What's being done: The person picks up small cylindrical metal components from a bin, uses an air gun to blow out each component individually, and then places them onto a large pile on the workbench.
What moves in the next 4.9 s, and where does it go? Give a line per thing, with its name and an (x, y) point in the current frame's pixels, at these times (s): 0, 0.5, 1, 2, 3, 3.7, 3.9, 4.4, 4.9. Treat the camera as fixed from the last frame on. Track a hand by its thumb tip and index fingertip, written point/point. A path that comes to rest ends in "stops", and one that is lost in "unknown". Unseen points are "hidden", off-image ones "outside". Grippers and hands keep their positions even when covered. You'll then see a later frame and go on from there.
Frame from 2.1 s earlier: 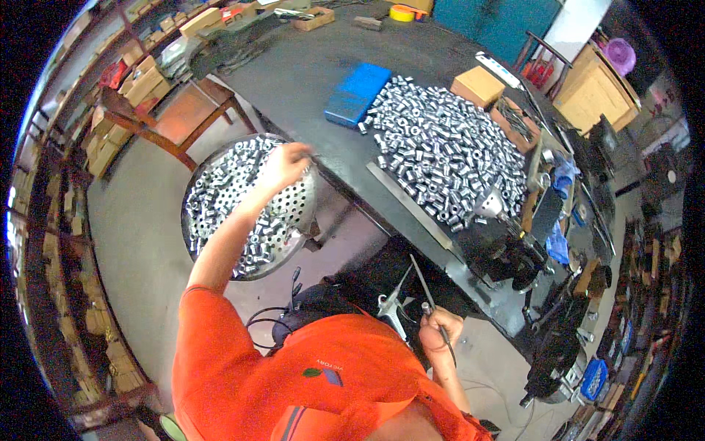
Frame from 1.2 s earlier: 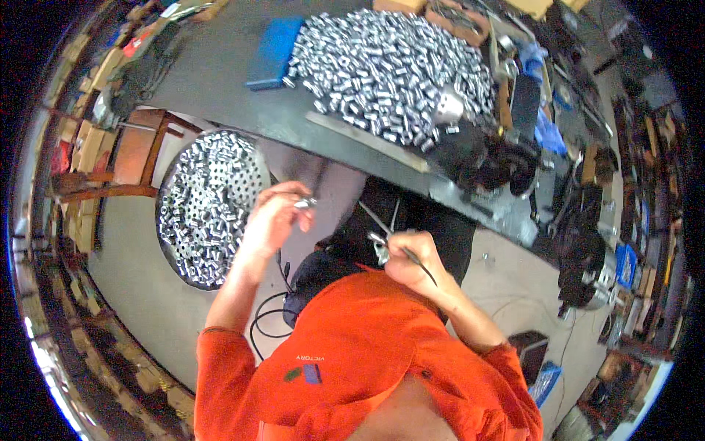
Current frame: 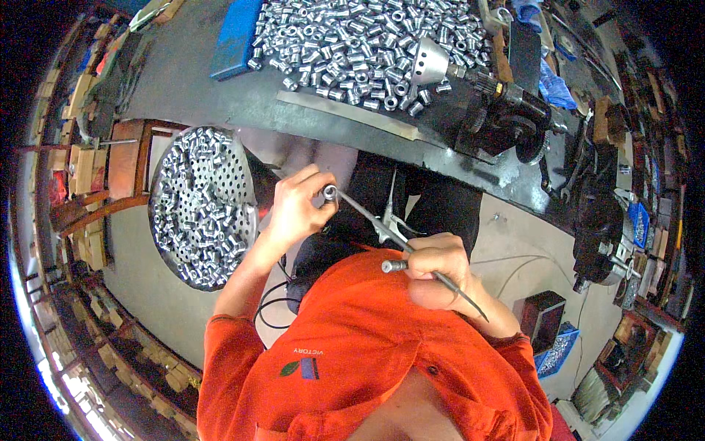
long thin metal file: (414, 252) (392, 237) (433, 223) (420, 224) (393, 217) (412, 241) (394, 232) (435, 222) (417, 219)
small steel plug gauge: (397, 266) (364, 234) (423, 228) (405, 227) (376, 216) (386, 245) (364, 224) (424, 226) (405, 223)
small cylindrical metal component: (329, 194) (355, 190) (370, 24) hidden hidden hidden hidden hidden hidden
small cylindrical metal component: hidden hidden hidden (220, 161) (361, 211) (340, 192) (362, 190) (355, 8) hidden
left hand: (329, 201)/(329, 184) (353, 195)/(358, 177) (373, 42)/(371, 26) (231, 164)/(227, 170) (362, 221)/(366, 207) (342, 199)/(344, 182) (360, 193)/(365, 177) (361, 23)/(357, 9) (226, 156)/(217, 152)
right hand: (414, 278)/(437, 272) (379, 254)/(397, 249) (427, 238)/(445, 247) (414, 242)/(431, 246) (383, 238)/(396, 234) (398, 268)/(422, 258) (381, 247)/(398, 241) (426, 242)/(442, 248) (410, 241)/(428, 240)

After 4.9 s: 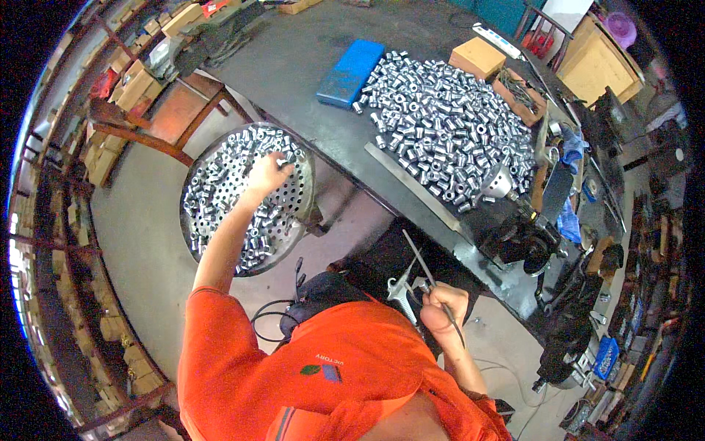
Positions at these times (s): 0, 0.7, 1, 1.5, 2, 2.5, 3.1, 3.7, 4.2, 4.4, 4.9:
long thin metal file: (436, 289) (424, 285) (428, 281) (425, 283) (441, 313) (416, 296) (461, 305) (449, 302) (434, 293) (429, 286) (426, 282)
small steel plug gauge: (426, 289) (403, 276) (408, 272) (411, 275) (425, 318) (397, 278) (456, 308) (440, 301) (419, 294) (410, 277) (411, 274)
small cylindrical metal component: (283, 162) (379, 244) (391, 257) (405, 267) (383, 236) (407, 261) hidden hidden hidden hidden hidden
small cylindrical metal component: hidden hidden hidden hidden hidden hidden hidden (298, 152) (348, 216) (387, 251) (406, 267)
left hand: (288, 167)/(280, 158) (372, 228)/(383, 239) (392, 241)/(396, 257) (400, 277)/(407, 266) (381, 240)/(388, 231) (397, 268)/(411, 254) (463, 122)/(459, 103) (296, 157)/(292, 155) (341, 198)/(348, 198) (386, 238)/(394, 250) (403, 274)/(411, 262)
right hand: (425, 305)/(439, 308) (406, 302)/(425, 302) (411, 298)/(424, 296) (410, 296)/(420, 295) (432, 331)/(453, 333) (403, 302)/(420, 303) (456, 314)/(462, 329) (437, 316)/(451, 323) (415, 311)/(436, 314) (411, 302)/(428, 302) (410, 296)/(420, 295)

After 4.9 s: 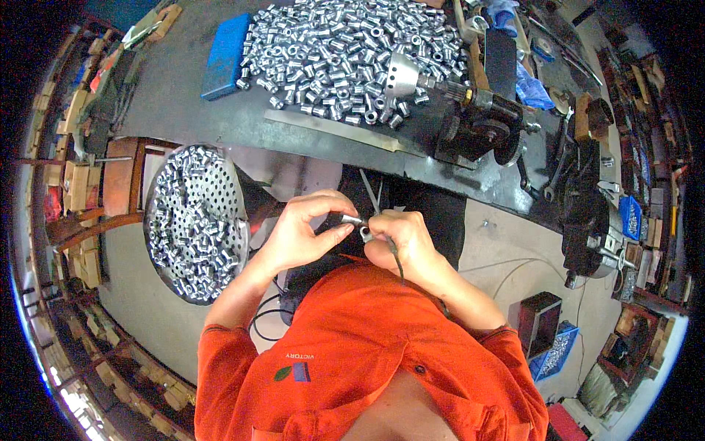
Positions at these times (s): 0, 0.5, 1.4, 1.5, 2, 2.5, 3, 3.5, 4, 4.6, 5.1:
long thin metal file: (383, 224) (405, 251) (430, 235) (448, 239) (415, 231) (407, 237) (385, 232) (406, 225) (407, 253) (630, 200) (514, 84)
small steel plug gauge: (362, 223) (387, 264) (412, 246) (436, 252) (407, 238) (392, 242) (364, 233) (384, 225) (386, 262) (624, 213) (504, 83)
small cylindrical metal component: (350, 219) (319, 194) (342, 145) (342, 85) hidden hidden hidden hidden hidden hidden hidden
small cylindrical metal component: hidden hidden hidden hidden hidden (224, 219) (346, 225) (336, 201) (329, 194) (314, 96) (312, 51)
left hand: (351, 228)/(353, 211) (321, 200)/(321, 184) (344, 150)/(345, 131) (343, 99)/(341, 79) (199, 190)/(200, 177) (232, 222)/(228, 217) (349, 231)/(351, 221) (349, 213)/(349, 201) (332, 199)/(333, 184) (317, 102)/(317, 88) (318, 55)/(317, 47)
right hand: (372, 247)/(383, 240) (397, 283)/(424, 270) (417, 265)/(440, 261) (435, 258)/(458, 266) (411, 250)/(431, 255) (401, 255)/(420, 256) (377, 254)/(391, 248) (392, 249)/(412, 246) (397, 284)/(422, 272) (590, 218)/(601, 231) (499, 113)/(509, 99)

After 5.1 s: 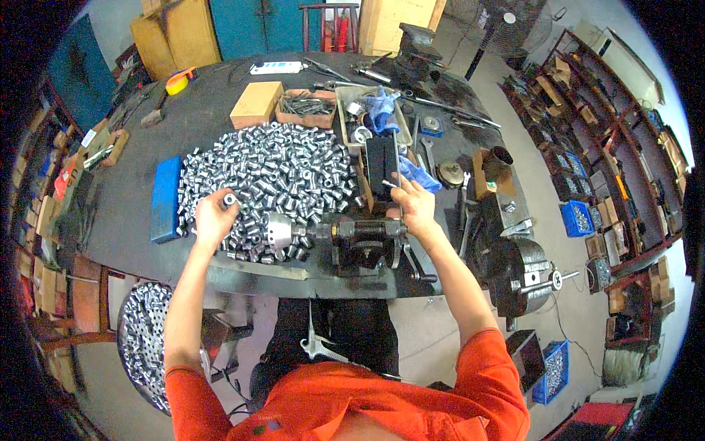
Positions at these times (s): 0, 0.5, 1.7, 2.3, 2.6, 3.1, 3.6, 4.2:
long thin metal file: (399, 182) (393, 177) (349, 363) (339, 356) (332, 353) (304, 354) (300, 352) (304, 356)
small steel plug gauge: (390, 184) (381, 183) (352, 371) (339, 360) (327, 358) (279, 348) (284, 352) (285, 354)
small cylindrical metal component: (228, 201) (224, 180) hidden hidden hidden hidden hidden hidden
small cylindrical metal component: hidden hidden hidden hidden (163, 340) (256, 353) (273, 350) (270, 350)
left hand: (233, 204)/(231, 196) (229, 184)/(227, 174) (172, 351)/(166, 339) (183, 342)/(178, 339) (172, 342)/(170, 338) (243, 347)/(263, 348) (274, 353)/(274, 343) (274, 352)/(275, 345)
right hand: (392, 213)/(397, 198) (387, 209)/(388, 190) (352, 380)/(370, 379) (347, 369)/(357, 373) (338, 367)/(348, 368) (298, 372)/(308, 361) (298, 369)/(304, 363) (301, 368)/(311, 362)

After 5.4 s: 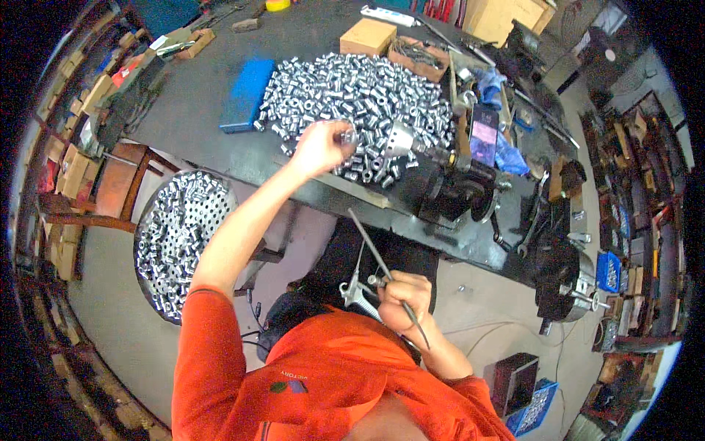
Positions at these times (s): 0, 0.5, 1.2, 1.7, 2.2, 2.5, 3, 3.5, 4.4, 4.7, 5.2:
long thin metal file: (392, 280) (375, 280) (368, 282) (358, 283) (352, 281) (375, 287) (363, 294) (380, 293) (387, 289) (375, 289) (374, 291)
small steel plug gauge: (378, 282) (364, 283) (356, 285) (335, 279) (337, 277) (355, 287) (343, 299) (363, 298) (373, 297) (365, 293) (363, 294)
small cylindrical metal component: hidden hidden (194, 223) (308, 263) (326, 270) (298, 248) (301, 254) (307, 190) hidden hidden hidden
left hand: (347, 146)/(347, 130) (201, 211)/(204, 198) (199, 229)/(197, 221) (307, 276)/(313, 261) (327, 282)/(329, 273) (300, 257)/(305, 243) (301, 260)/(305, 246) (310, 196)/(312, 184) (315, 108)/(316, 96) (203, 234)/(207, 218) (209, 248)/(207, 236)
right hand: (382, 293)/(404, 302) (371, 290)/(390, 298) (361, 299)/(380, 299) (348, 304)/(363, 297) (343, 301)/(353, 295) (363, 311)/(383, 304) (355, 316)/(373, 308) (370, 315)/(389, 312) (377, 312)/(393, 312) (371, 303)/(390, 307) (369, 304)/(389, 308)

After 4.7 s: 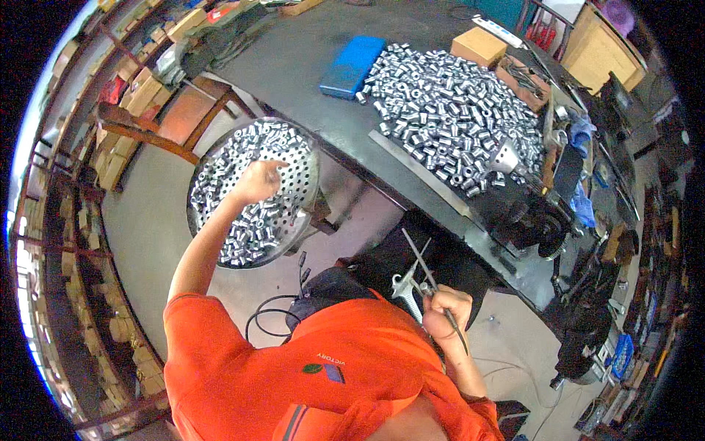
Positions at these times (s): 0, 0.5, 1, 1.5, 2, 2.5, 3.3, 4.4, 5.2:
long thin metal file: (437, 290) (435, 292) (425, 277) (421, 273) (436, 293) (440, 284) (441, 288) (424, 285) (420, 281)
small steel plug gauge: (426, 290) (424, 290) (405, 266) (408, 267) (419, 297) (424, 279) (426, 287) (406, 282) (405, 271)
small cylindrical metal component: hidden (275, 188) (383, 247) (397, 255) (380, 222) (388, 224) hidden hidden hidden
small cylindrical metal component: hidden hidden hidden hidden hidden hidden hidden (342, 228) (395, 261)
left hand: (277, 182)/(286, 168) (278, 198)/(278, 185) (377, 257)/(390, 245) (397, 269)/(402, 260) (377, 229)/(386, 215) (385, 233)/(395, 220) (413, 106)/(415, 95) (334, 217)/(343, 218) (396, 270)/(401, 259)
right hand: (428, 302)/(445, 312) (426, 302)/(444, 312) (407, 295)/(424, 292) (408, 287)/(423, 288) (424, 319)/(447, 318) (424, 298)/(442, 303) (433, 305)/(445, 311) (409, 305)/(428, 305) (402, 294)/(414, 293)

